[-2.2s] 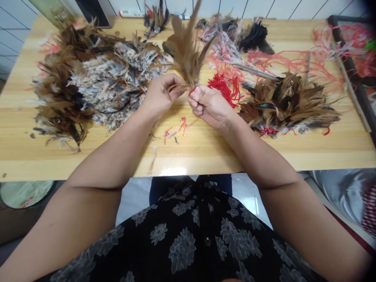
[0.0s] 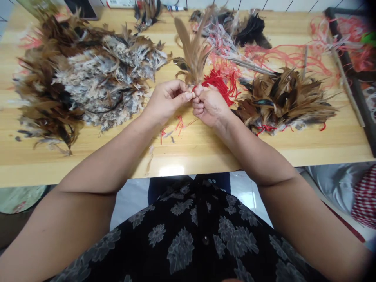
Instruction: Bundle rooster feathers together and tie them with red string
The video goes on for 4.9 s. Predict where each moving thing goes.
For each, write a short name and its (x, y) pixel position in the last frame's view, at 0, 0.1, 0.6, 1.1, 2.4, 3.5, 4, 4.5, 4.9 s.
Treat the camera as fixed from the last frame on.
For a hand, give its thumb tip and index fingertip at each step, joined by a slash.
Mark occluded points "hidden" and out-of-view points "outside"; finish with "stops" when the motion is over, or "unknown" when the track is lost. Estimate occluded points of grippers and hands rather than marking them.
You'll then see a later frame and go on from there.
bundle of brown rooster feathers: (194, 59) (193, 60) (191, 62) (188, 67) (186, 98) (189, 77) (186, 69) (183, 67) (191, 76)
piece of red string: (193, 89) (192, 88) (192, 90) (191, 82) (181, 98) (180, 83) (180, 87) stops
left hand: (197, 90)/(183, 96) (196, 88)/(184, 95) (195, 86)/(180, 92) (190, 91)/(181, 87) (185, 97)/(177, 91) (183, 92)/(180, 84) (185, 90)/(182, 88) unknown
right hand: (193, 97)/(197, 93) (191, 96)/(196, 93) (188, 94)/(192, 96) (181, 92)/(188, 97) (171, 86)/(175, 102) (177, 87)/(177, 101) (185, 84)/(190, 101) (184, 89)/(189, 102) (180, 87)/(186, 103)

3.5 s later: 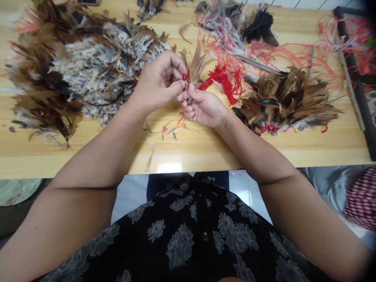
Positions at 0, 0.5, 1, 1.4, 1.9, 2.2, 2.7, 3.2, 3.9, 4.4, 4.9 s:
bundle of brown rooster feathers: (193, 72) (191, 63) (188, 61) (196, 71) (204, 77) (202, 79) (199, 84) (195, 90) (193, 94) (193, 91) (196, 88)
piece of red string: (185, 78) (185, 82) (185, 82) (186, 83) (189, 85) (187, 85) (188, 89) (188, 93) (188, 94) (189, 92) (193, 88)
right hand: (181, 82)/(180, 97) (189, 80)/(194, 97) (188, 84)/(193, 98) (184, 83)/(189, 99) (188, 87)/(183, 96) (177, 87)/(178, 99) (193, 84)/(191, 89) (188, 91)/(188, 93) (181, 90)/(189, 96) (192, 96)/(193, 96) (199, 92)/(202, 91)

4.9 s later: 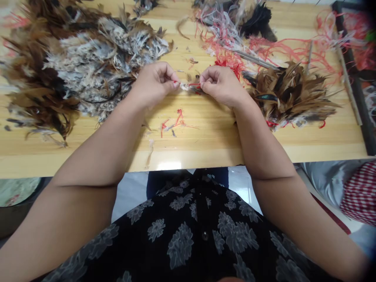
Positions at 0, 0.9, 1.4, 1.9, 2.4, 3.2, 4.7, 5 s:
bundle of brown rooster feathers: (194, 85) (190, 86) (194, 80) (191, 72) (191, 67) (191, 72) (188, 76) (187, 73)
left hand: (183, 85)/(172, 83) (188, 76)/(174, 78) (187, 77)/(175, 78) (183, 69)/(168, 72) (182, 65)/(166, 70) (194, 71)/(172, 71) (195, 93)/(186, 91) (193, 92)/(185, 85)
right hand: (197, 89)/(201, 88) (190, 90)/(193, 91) (190, 100)/(190, 100) (184, 93)/(192, 95) (172, 82)/(193, 89) (192, 74)/(201, 89) (187, 84)/(188, 90) (188, 85)/(188, 90)

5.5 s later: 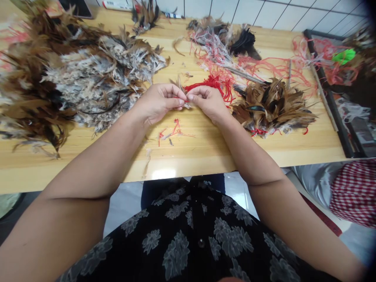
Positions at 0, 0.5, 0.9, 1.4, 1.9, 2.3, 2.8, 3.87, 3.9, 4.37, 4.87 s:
bundle of brown rooster feathers: (180, 89) (184, 91) (187, 91) (189, 90) (189, 90) (191, 90) (192, 89) (178, 71) (180, 71) (178, 72) (173, 78)
piece of red string: (186, 100) (182, 99) (184, 99) (186, 102) (188, 103) (189, 101) (190, 101) (181, 94) (181, 95) (180, 94) (184, 98)
left hand: (189, 105)/(181, 99) (181, 103)/(184, 97) (184, 103)/(181, 98) (181, 103)/(183, 102) (183, 105)/(182, 106) (183, 108)/(179, 107) (179, 108)/(178, 110) (195, 97)/(182, 95) (196, 97)/(183, 94) (196, 96)/(182, 94) (192, 90)/(179, 95)
right hand: (179, 94)/(184, 98) (185, 103)/(181, 104) (182, 98)/(183, 100) (183, 101)/(185, 101) (191, 101)/(189, 102) (196, 101)/(193, 101) (200, 98)/(198, 98) (172, 96)/(184, 98) (172, 96)/(184, 99) (170, 99)/(190, 103) (186, 97)/(186, 96)

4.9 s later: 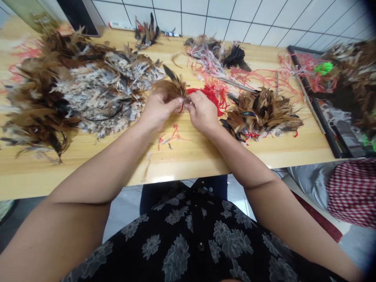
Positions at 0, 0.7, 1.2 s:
right hand: (184, 104)/(184, 104) (183, 110)/(179, 111) (182, 108)/(180, 108)

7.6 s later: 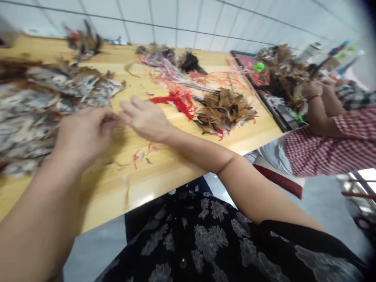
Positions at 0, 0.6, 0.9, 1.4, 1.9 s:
single brown feather: (114, 120) (118, 117) (120, 119) (108, 110) (116, 115)
left hand: (116, 126)/(114, 125) (124, 113)/(115, 117) (130, 117)/(111, 119) (114, 99)/(103, 107) (121, 106)/(104, 114)
right hand: (119, 116)/(118, 118) (108, 114)/(125, 120) (103, 117)/(130, 124) (119, 111)/(133, 118) (107, 116)/(130, 118)

